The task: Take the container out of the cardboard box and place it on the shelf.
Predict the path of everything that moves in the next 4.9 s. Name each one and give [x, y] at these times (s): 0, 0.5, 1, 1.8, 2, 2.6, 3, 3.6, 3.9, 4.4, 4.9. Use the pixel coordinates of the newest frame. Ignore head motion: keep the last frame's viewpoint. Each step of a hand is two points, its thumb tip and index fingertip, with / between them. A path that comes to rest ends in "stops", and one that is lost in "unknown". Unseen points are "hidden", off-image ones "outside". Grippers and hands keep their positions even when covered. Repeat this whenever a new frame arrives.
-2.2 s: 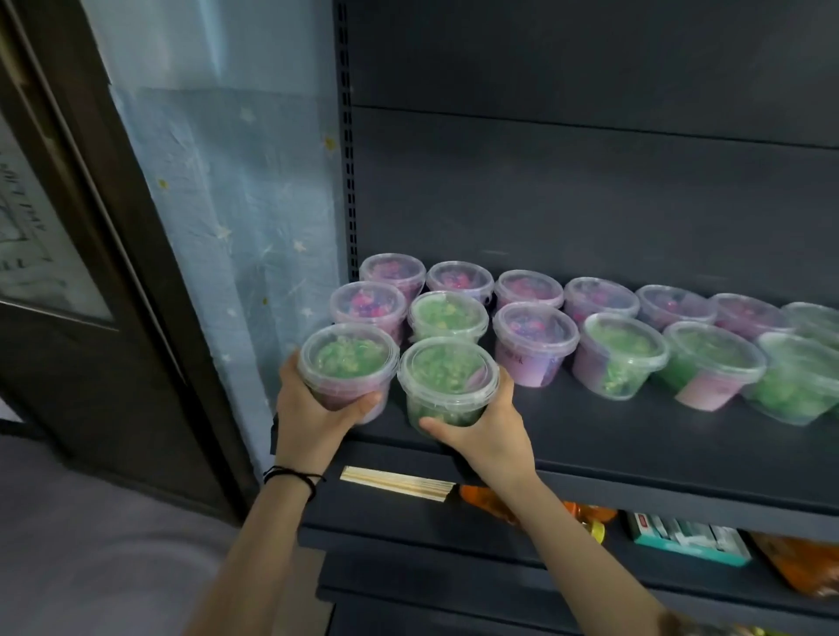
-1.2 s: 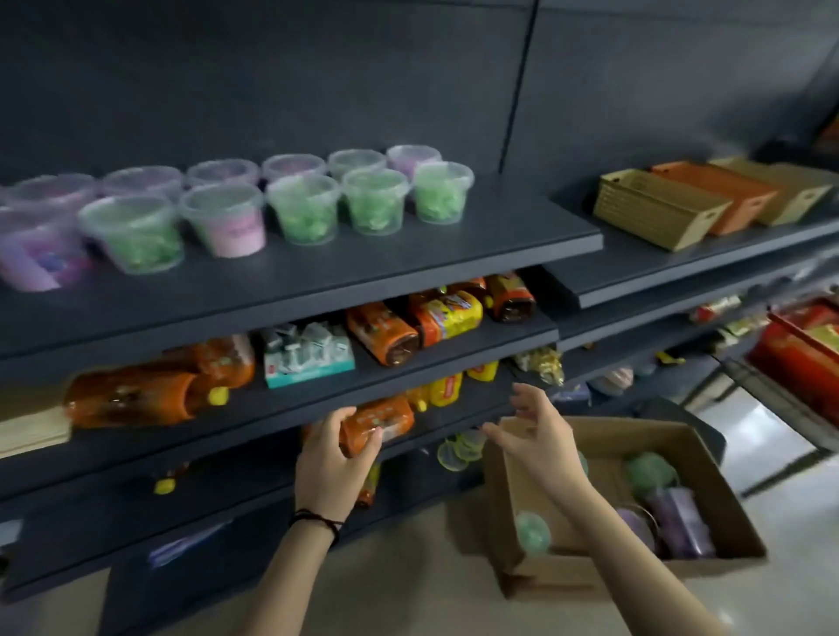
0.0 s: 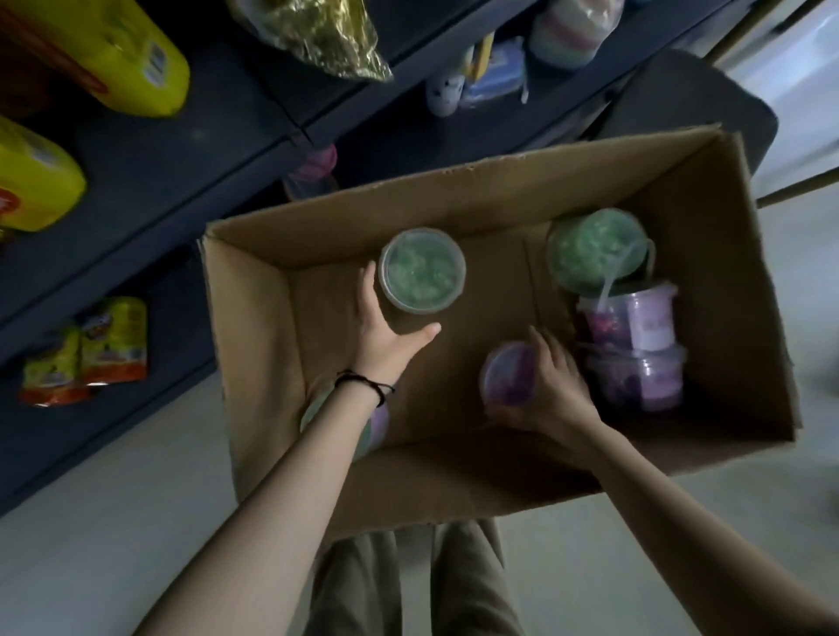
clear tub of green pods: [422, 270] [422, 289] [427, 346] hidden hidden hidden hidden hidden hidden hidden hidden
tub of pink and blue pods: [511, 376] [504, 349] [494, 324] hidden hidden hidden hidden hidden hidden hidden hidden
left hand: [437, 328]/[373, 266] [450, 325]/[381, 261] [460, 381]/[383, 303] unknown
right hand: [486, 414]/[535, 323] [488, 388]/[522, 296] [471, 359]/[530, 284] unknown

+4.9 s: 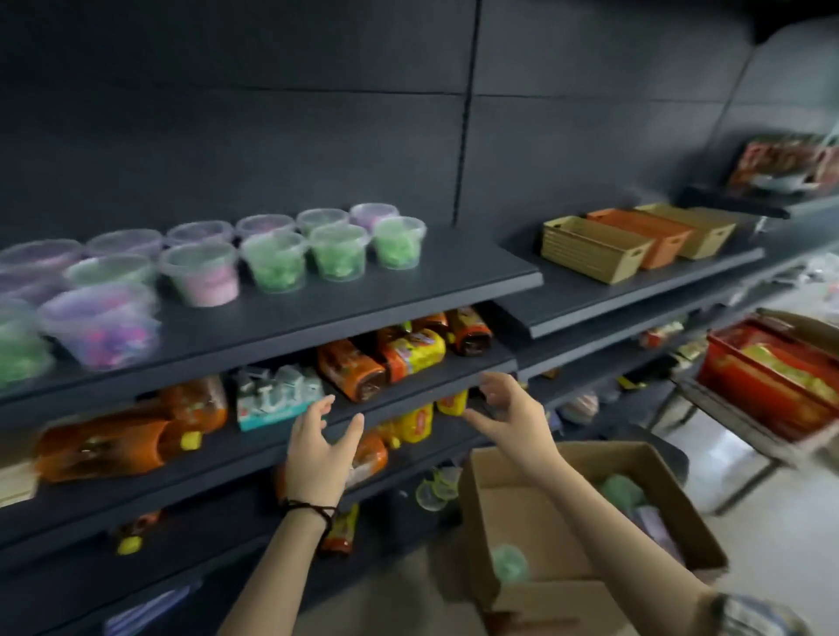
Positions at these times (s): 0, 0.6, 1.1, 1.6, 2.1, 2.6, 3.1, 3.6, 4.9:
green pod tub with pink label: [510, 564] [510, 564] [510, 564] [510, 552] [530, 511] [546, 533] [548, 517] [567, 392] [260, 307]
green pod tub with handle: [621, 493] [621, 493] [621, 493] [608, 493] [565, 487] [570, 517] [571, 502] [599, 374] [378, 276]
left hand: [359, 414]/[336, 395] [535, 491]/[510, 479] [552, 527]/[516, 517] [531, 567]/[496, 540] [550, 517]/[509, 522] [563, 528]/[517, 537] [561, 511]/[533, 523] [585, 391]/[535, 395] [308, 318]/[214, 295]
right hand: [462, 411]/[480, 374] [618, 508]/[621, 481] [612, 524]/[619, 504] [602, 494]/[609, 469] [569, 501]/[579, 480] [570, 534]/[583, 493] [566, 513]/[577, 481] [601, 388]/[596, 362] [356, 308]/[391, 242]

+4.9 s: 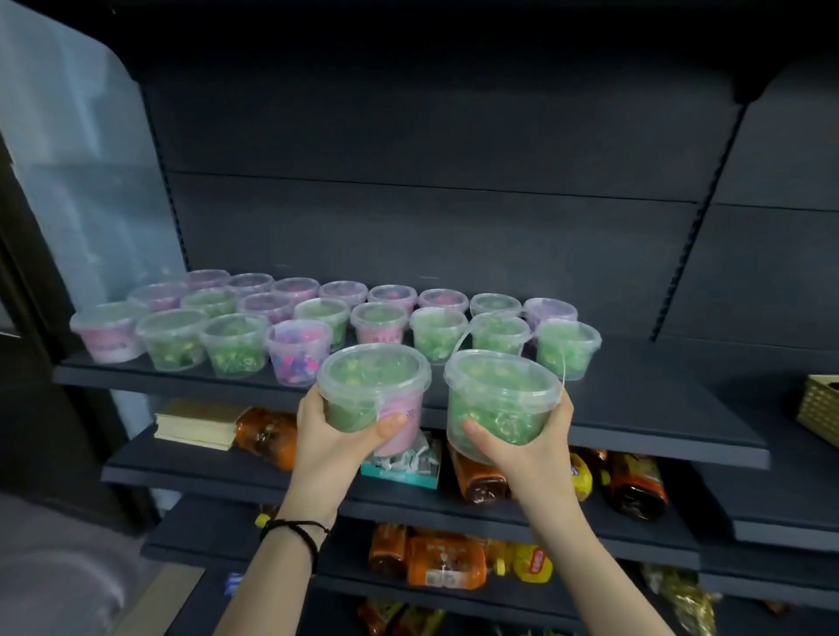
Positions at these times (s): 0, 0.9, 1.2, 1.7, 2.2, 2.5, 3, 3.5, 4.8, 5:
green pod tub with pink label: [375, 397] [357, 349] [357, 354] stops
green pod tub with handle: [502, 403] [427, 356] [429, 361] stops
left hand: [411, 423]/[355, 369] [379, 368]/[339, 340] [369, 372]/[339, 339] [406, 417]/[392, 395] outside outside outside outside outside outside
right hand: [462, 431]/[537, 366] [398, 376]/[465, 342] [402, 385]/[470, 352] [508, 457]/[559, 431] outside outside outside outside outside outside

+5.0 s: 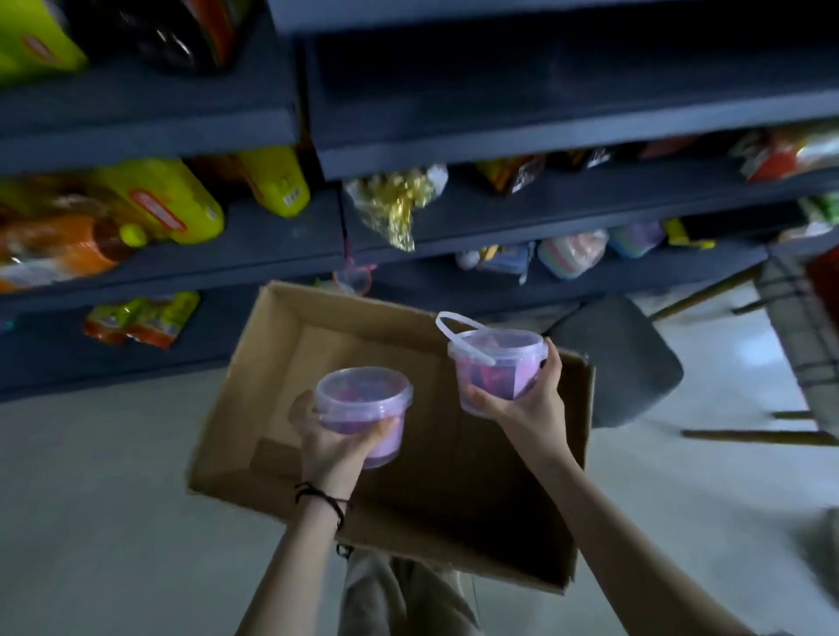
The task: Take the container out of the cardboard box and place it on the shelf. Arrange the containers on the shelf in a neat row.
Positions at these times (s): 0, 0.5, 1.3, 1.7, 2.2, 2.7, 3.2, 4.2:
purple pod tub with pink label: [363, 414] hidden hidden hidden hidden outside outside outside

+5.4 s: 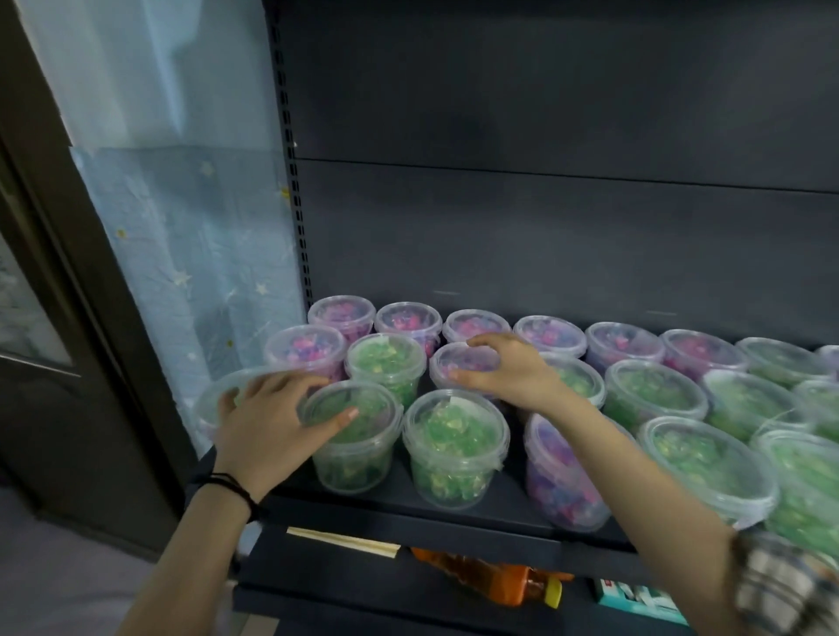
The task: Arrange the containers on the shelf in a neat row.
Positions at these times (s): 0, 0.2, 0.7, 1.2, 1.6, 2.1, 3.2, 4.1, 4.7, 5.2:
clear tub of green pods: [455, 447] [455, 447] [455, 447] [455, 447] [463, 433] [467, 401] [473, 380] stops
tub of pink and blue pods: [566, 477] [566, 477] [566, 477] [566, 477] [566, 477] [566, 477] [554, 463] [736, 322] stops
green pod tub with pink label: [708, 475] [708, 475] [708, 475] [708, 475] [708, 475] [708, 475] [708, 475] [708, 479] [711, 482] [670, 493]
green pod tub with handle: [802, 485] [802, 485] [802, 485] [802, 485] [802, 485] [802, 485] [802, 485] [802, 485] [802, 485] [805, 503]
tub of pink and blue pods: [463, 367] [461, 369] [463, 358] [589, 311] [637, 318] [644, 316] stops
left hand: [355, 410]/[332, 385] [360, 419]/[341, 387] [373, 420]/[360, 384] [497, 448]/[483, 401] [496, 443]/[479, 390] [502, 406]/[469, 373] [486, 390]/[477, 362] [731, 454]/[698, 435] [734, 457]/[704, 436] [723, 526]/[654, 439]
right hand: [450, 375]/[465, 347] [435, 384]/[463, 350] [423, 356]/[453, 331] [556, 294]/[587, 270] [601, 296]/[626, 291] [538, 396]/[529, 366] [560, 498]/[529, 407] [710, 310]/[733, 298] [751, 360]/[752, 335] [779, 522]/[718, 436]

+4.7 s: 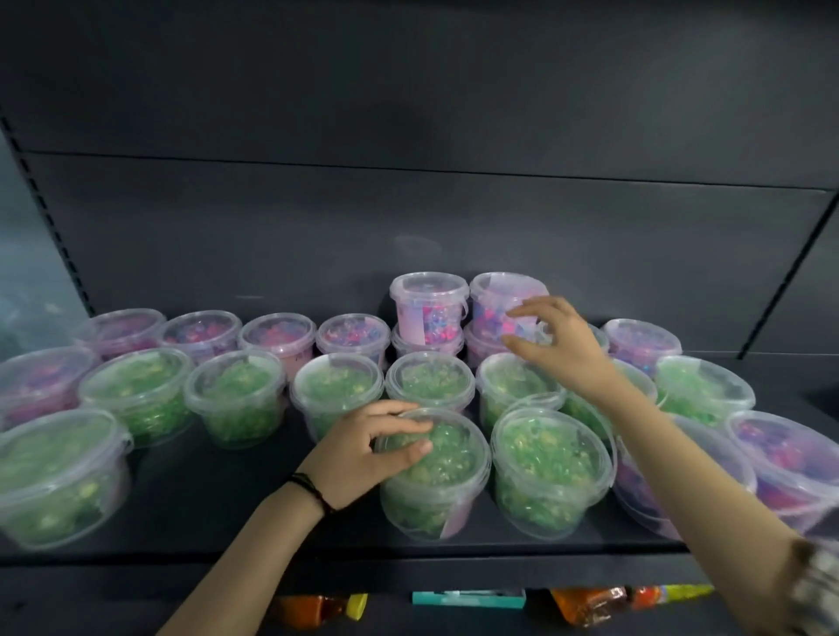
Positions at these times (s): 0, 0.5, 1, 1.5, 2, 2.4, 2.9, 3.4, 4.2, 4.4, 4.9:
green pod tub with pink label: [434, 473] [370, 499] [200, 497] [182, 491] [174, 488] [175, 486] [153, 493] [168, 483] stops
green pod tub with handle: [549, 471] [520, 483] [441, 493] [316, 489] [307, 484] [305, 483] [323, 479] [270, 495] [293, 476] stops
tub of pink and blue pods: [353, 336] [353, 336] [353, 336] [353, 336] [353, 336] [353, 336] [353, 336] [353, 336] [353, 336] [351, 334] [341, 311]
left hand: [433, 448]/[438, 426] [385, 527]/[383, 437] [207, 508]/[227, 440] [184, 502]/[215, 459] [187, 516]/[197, 461] [173, 509]/[220, 462] [176, 514]/[149, 503] [191, 496]/[201, 472] [264, 456]/[281, 437] [266, 459]/[295, 422] [256, 460]/[298, 415]
right hand: [502, 342]/[505, 319] [473, 508]/[451, 424] [400, 500]/[394, 425] [270, 512]/[284, 446] [285, 516]/[287, 452] [285, 518]/[293, 446] [358, 502]/[333, 473] [233, 543]/[264, 463] [326, 338]/[340, 310] [320, 339]/[337, 310] [300, 311]/[327, 279]

